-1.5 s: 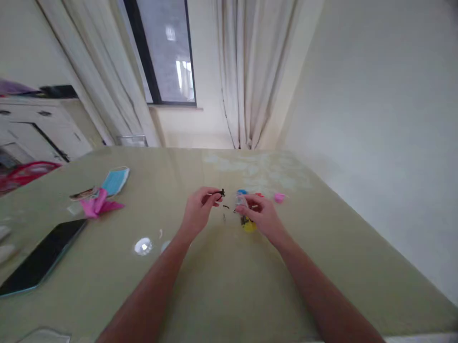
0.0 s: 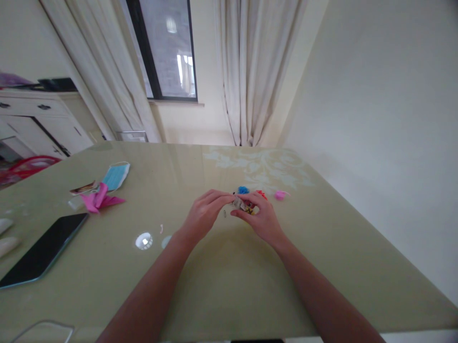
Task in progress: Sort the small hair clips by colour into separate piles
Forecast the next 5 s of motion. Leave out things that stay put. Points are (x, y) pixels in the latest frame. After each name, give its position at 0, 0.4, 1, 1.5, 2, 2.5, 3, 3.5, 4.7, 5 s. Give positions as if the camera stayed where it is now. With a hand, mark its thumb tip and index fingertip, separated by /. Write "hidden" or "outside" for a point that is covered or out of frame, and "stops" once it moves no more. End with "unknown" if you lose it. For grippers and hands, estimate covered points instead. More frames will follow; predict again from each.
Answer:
small clear bottle: (245, 206) (245, 205) (244, 205) (242, 204) (260, 195) (255, 200) (242, 206) (244, 207) (243, 200) (250, 196)
small bunch of black hair clips: hidden hidden hidden hidden hidden (236, 203) (229, 195) (234, 200) hidden hidden
left hand: (226, 204)/(237, 199) (226, 202)/(238, 198) (231, 198)/(235, 196) (225, 194)/(230, 189) (243, 216)/(250, 208) (234, 205)/(238, 207) (228, 194)/(227, 192) (231, 201)/(236, 200) (224, 195)/(230, 191) (223, 205)/(227, 205)
right hand: (230, 211)/(233, 198) (232, 209)/(235, 197) (231, 210)/(234, 197) (234, 206)/(237, 193) (259, 185)/(260, 179) (251, 191)/(252, 185) (231, 211)/(234, 198) (231, 210)/(233, 197) (239, 204)/(240, 190) (254, 188)/(253, 180)

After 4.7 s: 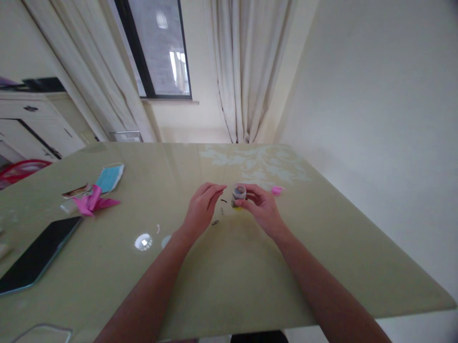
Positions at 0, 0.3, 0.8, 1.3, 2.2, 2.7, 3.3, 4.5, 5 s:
small clear bottle: (240, 196) (246, 193) (256, 188) stops
pile of black hair clips: (239, 201) (239, 201) (239, 201) (244, 205) (244, 207) (245, 207) (239, 213) (232, 215) (232, 216)
left hand: (221, 192)/(227, 188) (221, 203)/(224, 203) (233, 209)/(237, 201) (242, 215)/(247, 203) (245, 219)/(248, 206) (246, 220)/(249, 204) (243, 218)/(239, 211) (214, 226)/(220, 208) (227, 224)/(233, 205)
right hand: (235, 200)/(236, 187) (250, 184)/(249, 177) (260, 178)/(259, 172) (262, 177)/(261, 173) (263, 177)/(263, 171) (263, 177)/(262, 172) (261, 178)/(262, 173) (259, 179)/(260, 173) (258, 180)/(258, 174)

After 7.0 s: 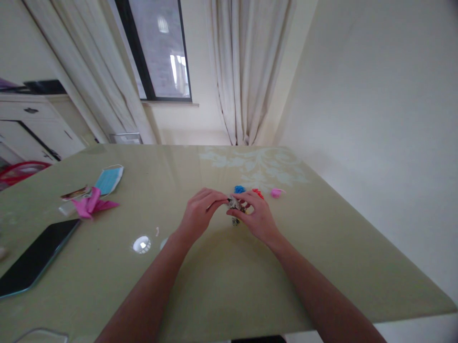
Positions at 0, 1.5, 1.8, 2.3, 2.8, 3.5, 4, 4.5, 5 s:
small clear bottle: (239, 205) (240, 203) (239, 206) (243, 196) (255, 194) (251, 198) (239, 205) stops
pile of black hair clips: (235, 222) (235, 222) (235, 222) (235, 222) (241, 215) (230, 213) (221, 195) (229, 202) (231, 201)
left hand: (226, 201)/(229, 201) (225, 200)/(236, 195) (221, 203)/(241, 192) (223, 197)/(228, 186) (243, 223)/(248, 209) (230, 208)/(233, 212) (222, 190)/(221, 190) (226, 196)/(230, 197) (227, 199)/(232, 199)
right hand: (226, 211)/(229, 197) (231, 203)/(233, 192) (229, 205)/(231, 195) (245, 191)/(245, 181) (259, 183)/(259, 176) (249, 188)/(250, 180) (227, 207)/(230, 195) stops

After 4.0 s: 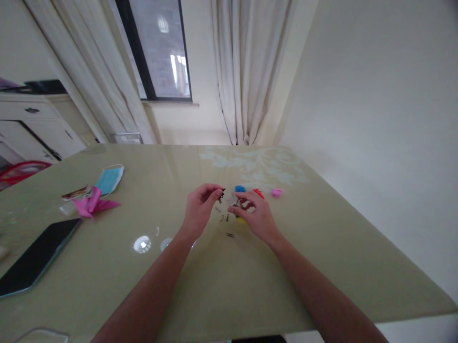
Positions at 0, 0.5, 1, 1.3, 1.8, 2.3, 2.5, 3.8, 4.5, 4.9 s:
small clear bottle: (239, 205) (240, 206) (240, 204) (239, 203) (239, 203) (233, 204) (233, 203) (246, 197) stops
pile of black hair clips: (221, 195) (229, 201) (231, 201) hidden hidden hidden hidden hidden hidden hidden
left hand: (222, 190)/(222, 190) (226, 196)/(230, 197) (227, 198)/(232, 199) (226, 201)/(234, 198) (226, 200)/(232, 196) (224, 200)/(234, 192) (220, 193)/(227, 187) (225, 233)/(228, 218) (225, 226)/(237, 223) (229, 226)/(235, 229)
right hand: (228, 207)/(231, 195) (226, 209)/(229, 197) (228, 208)/(230, 196) (229, 207)/(231, 195) (228, 206)/(230, 195) (228, 206)/(229, 195) (228, 206)/(230, 195) (245, 191)/(247, 183) stops

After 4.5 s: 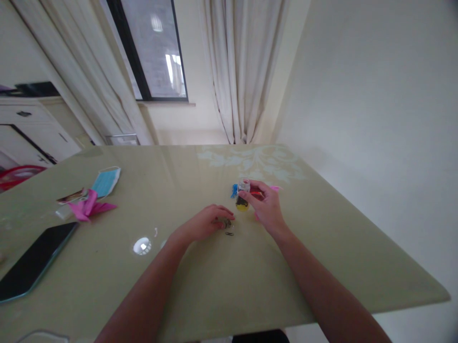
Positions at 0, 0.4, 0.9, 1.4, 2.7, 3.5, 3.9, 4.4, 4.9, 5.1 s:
small clear bottle: (243, 197) (243, 197) (242, 198) (242, 199) (239, 204) (238, 198) (263, 185) (255, 189) (246, 194) (234, 201)
few black hair clips: (228, 224) (228, 223) (228, 228) (232, 223) (229, 201) hidden hidden hidden hidden hidden
left hand: (224, 225)/(235, 221) (228, 225)/(234, 228) (229, 236)/(231, 228) (228, 220)/(230, 224) (218, 202)/(235, 192) (238, 212)/(236, 196) (227, 204)/(228, 205) (238, 195)/(236, 183) (233, 201)/(229, 182) (229, 221)/(224, 194)
right hand: (240, 191)/(243, 182) (240, 192)/(243, 182) (239, 192)/(242, 183) (238, 193)/(242, 184) (227, 206)/(229, 194) (238, 193)/(238, 184) (265, 175)/(268, 170) (256, 178)/(258, 173) (246, 183)/(247, 179) (230, 196)/(232, 188)

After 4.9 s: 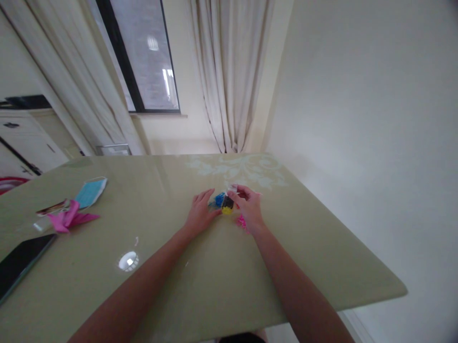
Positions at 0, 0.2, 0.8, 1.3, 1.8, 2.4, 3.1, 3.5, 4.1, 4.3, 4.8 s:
small clear bottle: (229, 201) (217, 208) (193, 204) (193, 207) (193, 209) (197, 212) stops
pile of blue hair clips: (220, 200) (219, 200) (219, 201) (217, 202) (208, 205) (208, 205) (208, 205) (216, 202) (215, 204) (215, 203) (204, 201)
small bunch of blue hair clips: hidden hidden hidden hidden (208, 192) (205, 203) (202, 205) hidden hidden hidden hidden
left hand: (219, 209)/(215, 190) (213, 229)/(208, 202) (198, 205)/(194, 196) (198, 210)/(197, 199) (196, 212)/(196, 200) (199, 214)/(200, 201) stops
right hand: (229, 190)/(231, 186) (213, 203)/(215, 195) (222, 204)/(223, 201) (221, 197)/(219, 198) (210, 192)/(208, 194) (207, 201)/(207, 206) (208, 197)/(204, 202) (219, 198)/(217, 196) (225, 204)/(221, 206) (222, 200)/(219, 201) (207, 198)/(206, 199)

